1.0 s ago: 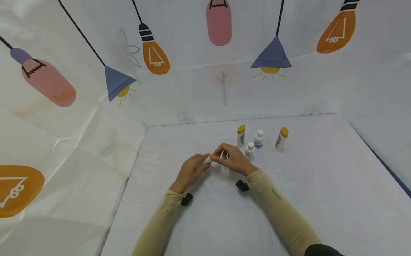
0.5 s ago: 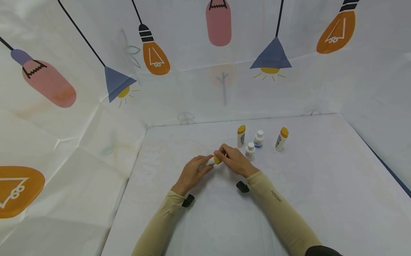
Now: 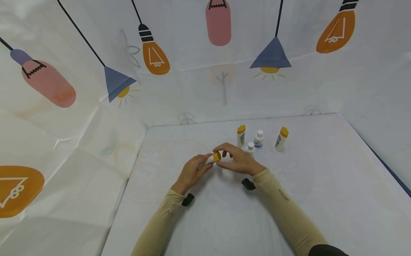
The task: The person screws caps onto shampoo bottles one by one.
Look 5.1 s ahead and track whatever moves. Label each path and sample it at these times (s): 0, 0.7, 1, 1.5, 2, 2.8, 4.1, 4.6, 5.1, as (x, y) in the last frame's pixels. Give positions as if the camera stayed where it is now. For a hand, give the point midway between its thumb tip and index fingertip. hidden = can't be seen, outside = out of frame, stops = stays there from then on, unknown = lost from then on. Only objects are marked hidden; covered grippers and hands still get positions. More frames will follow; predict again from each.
small white shampoo bottle: (211, 159) (214, 163) (213, 161) (214, 162) (213, 164) (214, 165) (210, 162) (212, 167) (213, 166)
right hand: (216, 159) (217, 158) (216, 160) (219, 162) (219, 161) (219, 162) (215, 160) (219, 167) (221, 168)

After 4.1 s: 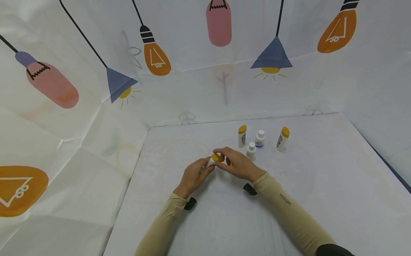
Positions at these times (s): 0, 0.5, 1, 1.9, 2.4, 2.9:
small white shampoo bottle: (211, 162) (213, 167) (214, 166) (215, 163) (216, 149) (221, 144)
yellow bottle cap: (217, 157) (219, 164) (220, 164) (221, 159) (219, 143) (221, 137)
left hand: (214, 165) (215, 169) (217, 169) (219, 165) (220, 148) (224, 141)
right hand: (216, 160) (220, 167) (222, 168) (221, 162) (231, 151) (239, 149)

